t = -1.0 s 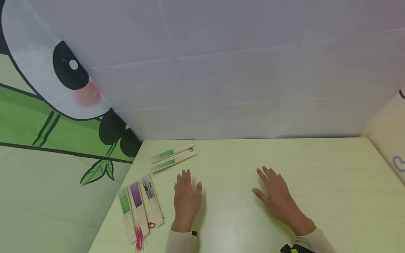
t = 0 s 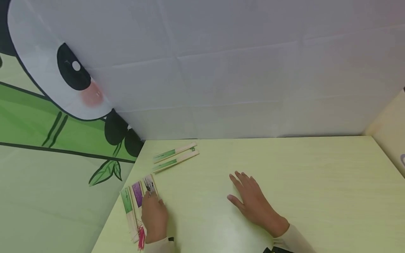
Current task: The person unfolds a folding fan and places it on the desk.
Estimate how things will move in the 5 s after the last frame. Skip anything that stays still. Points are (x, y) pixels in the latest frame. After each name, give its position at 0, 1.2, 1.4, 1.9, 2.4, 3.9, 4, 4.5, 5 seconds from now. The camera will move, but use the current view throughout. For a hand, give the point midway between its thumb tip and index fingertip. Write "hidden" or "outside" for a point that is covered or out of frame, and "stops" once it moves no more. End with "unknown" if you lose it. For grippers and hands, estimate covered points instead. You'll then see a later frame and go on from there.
white folding fan with blossoms and birds: (152, 191) (155, 198) (158, 199) (162, 201) (176, 191) (239, 185) (240, 185) (243, 179) (244, 173)
left hand: (152, 195) (153, 204) (153, 202) (155, 202) (169, 191) (233, 188) (234, 188) (232, 187) (228, 184)
right hand: (224, 185) (197, 197) (197, 197) (202, 200) (212, 191) (236, 180) (237, 182) (246, 179) (256, 174)

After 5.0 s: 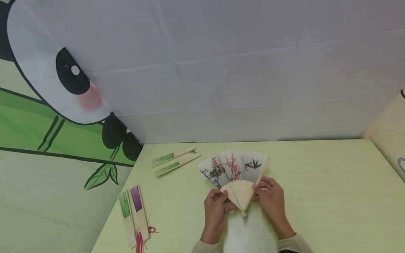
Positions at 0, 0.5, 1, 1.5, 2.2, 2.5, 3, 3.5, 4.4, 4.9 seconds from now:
white folding fan with blossoms and birds: (237, 179) (239, 176) (243, 172) (253, 169) (280, 165) (289, 164) (292, 157) stops
left hand: (221, 190) (219, 189) (219, 189) (228, 185) (252, 180) (262, 176) (264, 169) (263, 173) (233, 169) (213, 168)
right hand: (250, 181) (256, 181) (264, 180) (275, 180) (304, 176) (310, 175) (312, 164) (314, 166) (298, 166) (273, 166)

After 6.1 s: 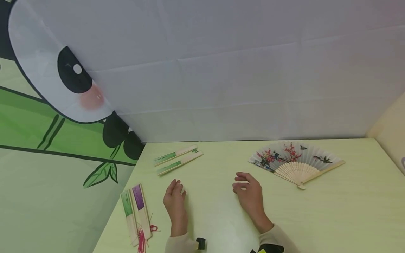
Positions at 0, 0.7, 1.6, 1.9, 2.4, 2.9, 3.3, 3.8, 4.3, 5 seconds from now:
purple folding fan with pink tassel: (142, 210) (142, 210) (140, 204) (142, 206) (148, 209) (168, 197) (196, 190) (219, 190) (228, 188) (231, 183)
left hand: (172, 181) (146, 195) (141, 211) (141, 211) (146, 209) (166, 196) (193, 190) (215, 191) (221, 189) (217, 187)
right hand: (228, 179) (215, 184) (208, 187) (209, 187) (201, 190) (198, 192) (205, 187) (216, 186) (224, 185) (235, 184)

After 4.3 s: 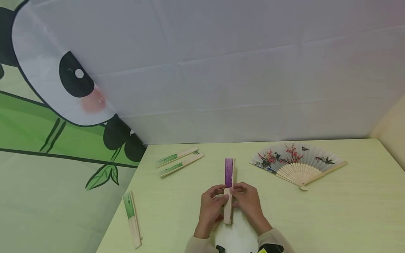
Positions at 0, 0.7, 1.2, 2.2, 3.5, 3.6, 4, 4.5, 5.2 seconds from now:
purple folding fan with pink tassel: (228, 190) (231, 185) (235, 180) (239, 173) (244, 175) stops
left hand: (222, 190) (218, 189) (216, 189) (212, 189) (211, 186) (210, 186) (203, 186) (180, 182) (148, 190)
right hand: (225, 187) (237, 185) (248, 182) (259, 184) (266, 185) (267, 185) (269, 185) (251, 178) (221, 180)

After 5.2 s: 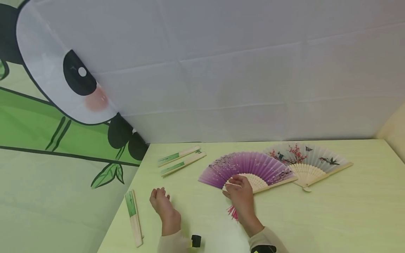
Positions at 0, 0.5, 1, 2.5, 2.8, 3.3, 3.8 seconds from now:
green folding fan with branch print: (134, 218) (134, 218) (133, 212) (155, 204) (177, 196) (203, 191) (216, 191)
left hand: (151, 188) (136, 195) (128, 208) (152, 205) (173, 197) (198, 192) (209, 190)
right hand: (223, 180) (209, 186) (195, 191) (191, 197) (191, 195) (201, 186) (212, 187)

